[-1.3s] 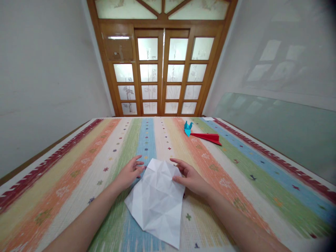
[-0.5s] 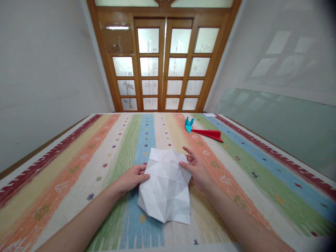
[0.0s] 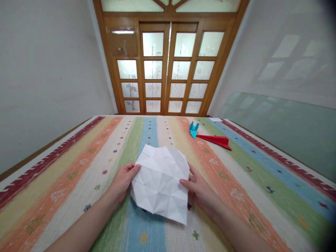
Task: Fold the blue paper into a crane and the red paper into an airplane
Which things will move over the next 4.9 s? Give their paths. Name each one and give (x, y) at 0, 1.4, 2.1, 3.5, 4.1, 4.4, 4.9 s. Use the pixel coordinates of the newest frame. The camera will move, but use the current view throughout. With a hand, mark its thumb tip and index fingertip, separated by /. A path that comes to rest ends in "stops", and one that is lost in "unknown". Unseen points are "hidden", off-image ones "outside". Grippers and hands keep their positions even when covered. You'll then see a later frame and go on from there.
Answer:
creased white paper sheet: (161, 183) (159, 181) (161, 186) (161, 187) (158, 191) stops
left hand: (142, 166)/(142, 169) (137, 165)/(138, 165) (142, 167)/(137, 163) (151, 191)/(156, 181) (150, 191)/(158, 183) (151, 192)/(160, 189) (152, 191)/(159, 189)
right hand: (180, 179)/(183, 160) (185, 174)/(185, 176) (179, 183)/(180, 178) (176, 191)/(169, 177) (174, 204)/(164, 196) (174, 193)/(172, 190) (174, 200)/(180, 199)

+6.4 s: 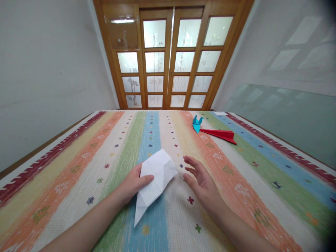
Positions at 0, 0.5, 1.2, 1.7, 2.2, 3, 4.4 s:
creased white paper sheet: (155, 179) (163, 187) (157, 191) (155, 194) (157, 200) (165, 174) (166, 172)
left hand: (156, 178)/(157, 168) (160, 186)/(164, 178) (158, 175)/(161, 177) (158, 175)/(158, 181) (159, 181)/(161, 180) (154, 178)/(161, 175) (164, 183)/(165, 162)
right hand: (185, 173)/(185, 159) (174, 183)/(172, 176) (182, 189)/(169, 185) (180, 202)/(166, 199) (173, 200)/(162, 180) (177, 177)/(169, 170) (173, 169)/(167, 165)

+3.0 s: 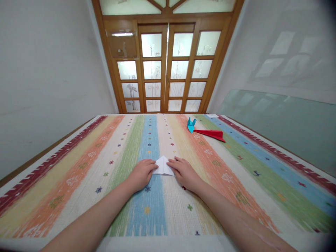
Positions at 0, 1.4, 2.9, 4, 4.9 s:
left hand: (153, 171)/(159, 169) (163, 175)/(163, 158) unknown
right hand: (173, 169)/(167, 165) (170, 163)/(165, 160) (168, 165)/(162, 158) (172, 187)/(173, 176) (175, 155)/(174, 158)

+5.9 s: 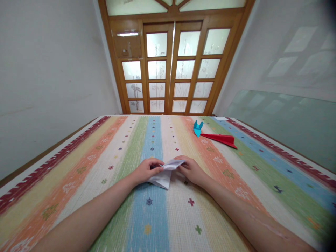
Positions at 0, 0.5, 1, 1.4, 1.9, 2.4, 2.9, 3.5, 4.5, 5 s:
creased white paper sheet: (166, 173) (170, 169) (169, 172) (169, 173) (169, 172) (169, 173) (169, 174) (169, 173) (175, 168) (167, 171)
left hand: (163, 169)/(165, 166) (162, 161)/(162, 159) (164, 168)/(166, 167) (164, 168)/(164, 166) (163, 168)/(163, 167) (166, 169)/(166, 166) (166, 169)/(165, 166) (165, 171)/(169, 170) (165, 173)/(171, 169) (164, 175)/(170, 167)
right hand: (176, 166)/(174, 166) (176, 160)/(176, 164) (176, 161)/(175, 163) (176, 162)/(175, 164) (176, 162)/(175, 165) (176, 163)/(175, 165) (176, 163)/(174, 165) (176, 163)/(174, 165) (174, 161)/(167, 164) (175, 159)/(168, 165)

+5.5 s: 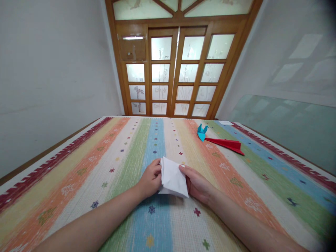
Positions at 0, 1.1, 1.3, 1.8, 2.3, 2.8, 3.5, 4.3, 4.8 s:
creased white paper sheet: (173, 178) (167, 183) (168, 186) (166, 183) (165, 182) (164, 182) (164, 182) (169, 182) (170, 183)
left hand: (165, 174)/(169, 176) (161, 174)/(166, 169) (166, 182)/(170, 170) (168, 184)/(166, 165) (159, 180)/(162, 166) (122, 148)/(120, 142) (112, 144)/(109, 144) (164, 178)/(164, 167) (165, 185)/(168, 179)
right hand: (178, 167)/(175, 167) (174, 185)/(167, 172) (174, 185)/(167, 170) (172, 183)/(169, 167) (172, 183)/(169, 167) (172, 183)/(169, 167) (173, 183)/(171, 167) (175, 181)/(175, 171) (175, 183)/(175, 171)

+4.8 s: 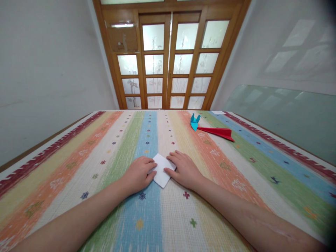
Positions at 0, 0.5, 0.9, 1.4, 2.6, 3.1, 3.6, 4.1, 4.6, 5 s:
creased white paper sheet: (162, 170) (163, 173) (164, 173) (164, 173) (164, 174) (162, 176) (162, 179) (161, 180) (161, 181) (161, 183)
left hand: (156, 173)/(159, 167) (158, 176)/(159, 178) (160, 189)/(163, 176) (155, 174)/(159, 170) (153, 170)/(158, 166) (152, 168)/(158, 164) (152, 170)/(159, 164) (156, 172)/(162, 168) (156, 172)/(162, 169) (156, 174)/(164, 172)
right hand: (166, 170)/(167, 159) (169, 166)/(168, 162) (173, 157)/(169, 158) (175, 156)/(170, 153) (179, 168)/(168, 158) (171, 170)/(166, 165) (169, 168)/(166, 164) (167, 170)/(160, 167) (166, 171)/(157, 166) (167, 174)/(157, 166)

